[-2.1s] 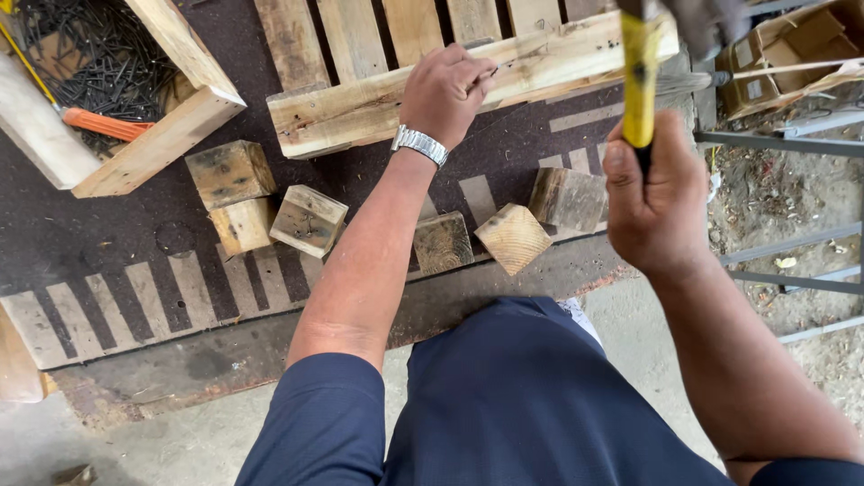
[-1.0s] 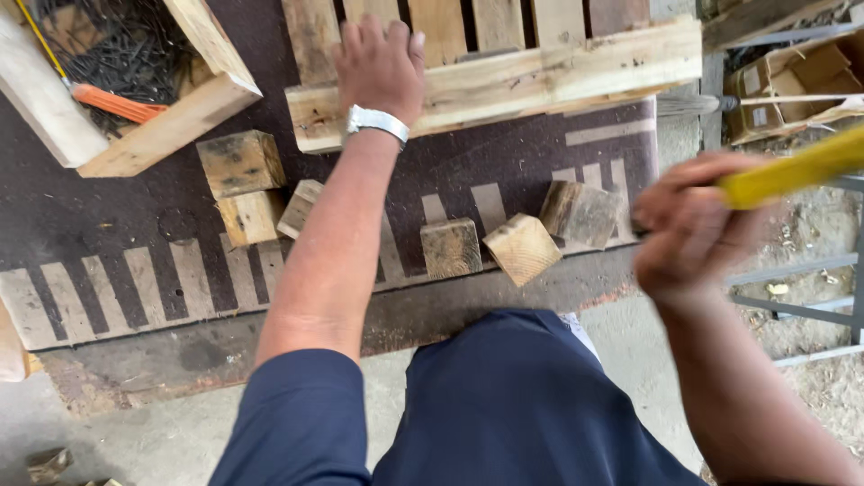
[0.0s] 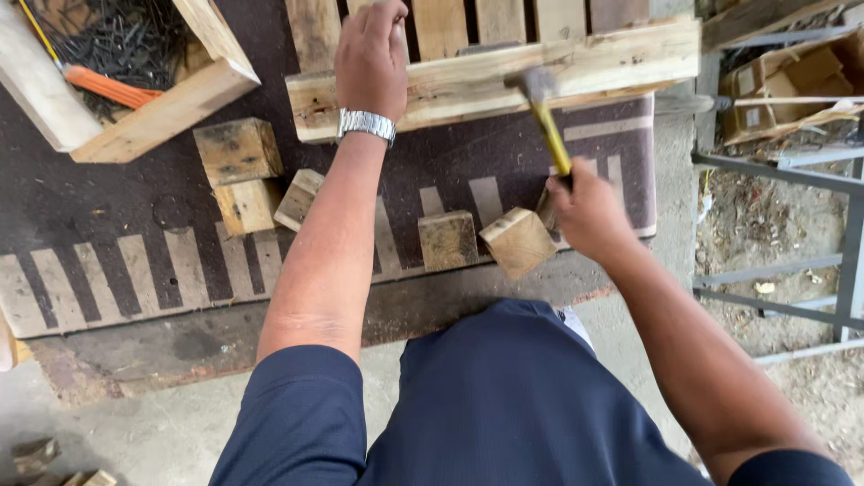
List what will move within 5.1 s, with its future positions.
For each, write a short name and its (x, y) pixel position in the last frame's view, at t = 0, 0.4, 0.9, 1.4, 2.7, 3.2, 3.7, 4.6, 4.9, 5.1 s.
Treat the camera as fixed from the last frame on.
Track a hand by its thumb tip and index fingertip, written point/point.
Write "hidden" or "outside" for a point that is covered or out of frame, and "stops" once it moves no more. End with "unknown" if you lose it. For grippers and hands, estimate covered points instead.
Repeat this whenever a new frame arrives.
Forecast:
claw hammer with yellow and black handle: (548, 124) (550, 126) (585, 113) (534, 112) hidden hidden (591, 101) (561, 96) outside (565, 63)
left hand: (395, 25)/(399, 7) (400, 41)/(400, 8) (488, 65)/(491, 64) (482, 65)/(481, 73) (92, 40)/(54, 22) (135, 53)/(96, 31) unknown
right hand: (591, 152)/(586, 170) (573, 170)/(585, 174) (573, 170)/(580, 177) (552, 153)/(568, 159) (70, 96)/(83, 91) (326, 119)/(334, 116) (593, 158)/(600, 158) (579, 147)/(586, 147) (711, 131)/(681, 153) (598, 141)/(601, 145)

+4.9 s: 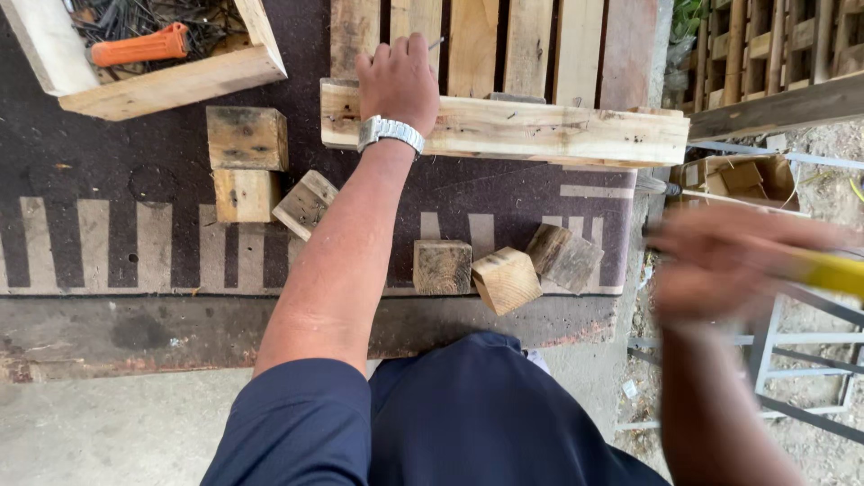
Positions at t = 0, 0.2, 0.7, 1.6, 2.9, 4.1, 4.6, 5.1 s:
claw hammer with yellow and black handle: (826, 273) (578, 140) (682, 157) (603, 245) outside outside outside outside
steel nail: (437, 42) hidden hidden (441, 44) (648, 131) stops
left hand: (422, 61)/(417, 41) (421, 60)/(422, 31) (426, 62)/(428, 50) (456, 55)/(456, 47) (661, 133)/(656, 134) (565, 84)/(542, 91) (560, 83)/(545, 83) (549, 84)/(534, 86)
right hand: (693, 224)/(666, 236) (596, 211)/(596, 214) (617, 210)/(614, 215) (613, 287)/(619, 292) (813, 212)/(809, 219) outside outside outside

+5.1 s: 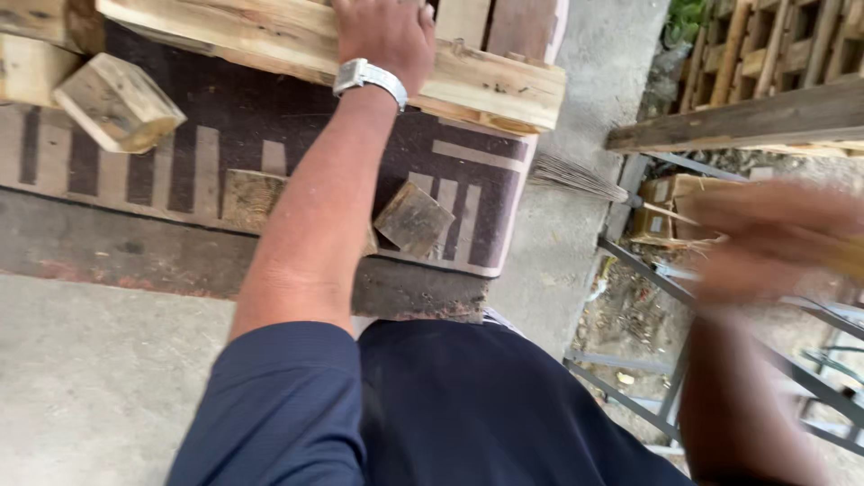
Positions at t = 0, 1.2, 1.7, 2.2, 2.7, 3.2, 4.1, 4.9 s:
claw hammer with yellow and black handle: (840, 254) (835, 112) (625, 230) (525, 286) (516, 279) (215, 149) hidden hidden
right hand: (755, 191)/(711, 174) (808, 168)/(745, 184) outside/(816, 201) (530, 318)/(537, 320) (496, 319)/(507, 317) (283, 224)/(262, 174) (537, 452)/(534, 453) (638, 335)/(636, 330)

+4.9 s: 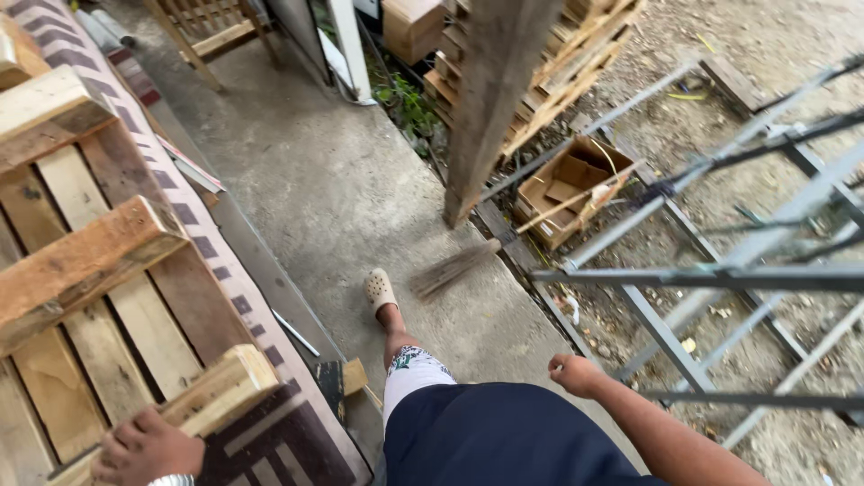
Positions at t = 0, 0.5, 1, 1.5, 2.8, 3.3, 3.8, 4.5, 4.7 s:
wooden pallet with orange slats and a dark red middle slat: hidden hidden hidden (577, 6) (577, 6) (569, 10) outside (522, 53) (513, 60)
left hand: (188, 428)/(149, 414) (184, 435)/(162, 409) (179, 331)/(155, 338) (242, 76)/(242, 64) unknown
right hand: (549, 374)/(548, 368) (448, 211)/(454, 209) (368, 169)/(371, 169) (390, 70)/(395, 74) outside outside outside (490, 22)/(486, 30) (478, 44)/(472, 65)

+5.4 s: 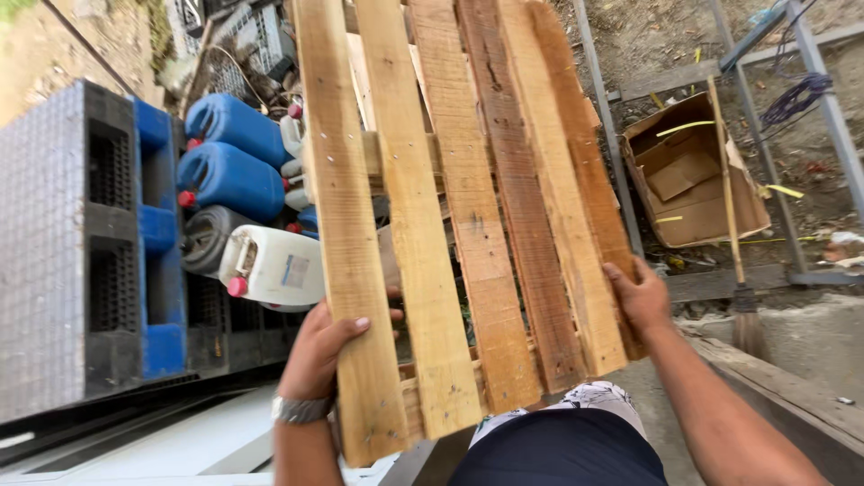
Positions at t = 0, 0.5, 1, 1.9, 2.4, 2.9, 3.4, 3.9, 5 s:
wooden pallet with orange slats and a dark red middle slat: (466, 203) (336, 170) (472, 70) (479, 127) (480, 134) (473, 131) (466, 111) (470, 125) (452, 106)
left hand: (363, 322)/(380, 293) (363, 149)/(335, 177) (465, 110)/(416, 22) (441, 182)/(441, 144) (405, 189)/(411, 149) (396, 194)/(405, 156) (396, 178)/(404, 139) (402, 194)/(407, 157) (481, 233)/(463, 192)
right hand: (606, 267)/(631, 257) (479, 225)/(462, 225) (564, 364)/(562, 362) unknown

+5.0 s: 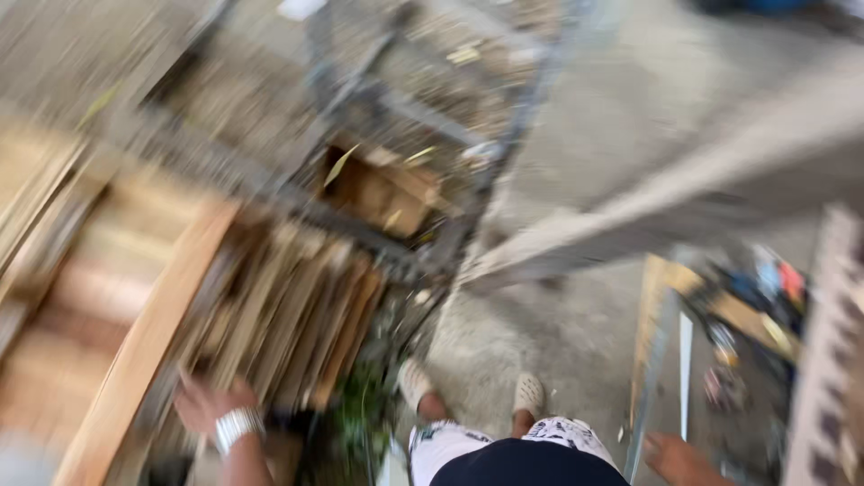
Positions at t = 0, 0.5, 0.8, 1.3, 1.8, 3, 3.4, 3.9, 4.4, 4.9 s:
wooden pallet with pale slats and a brown edge slat: hidden outside outside outside outside outside outside outside (844, 314) (508, 380)
left hand: (250, 367)/(196, 356) (580, 386)/(583, 367) (570, 422)/(566, 399) (664, 480)/(683, 427) outside outside outside outside (635, 413)/(618, 388) outside
right hand: (636, 453)/(632, 431) outside outside outside outside outside outside outside outside (718, 342)/(726, 308)

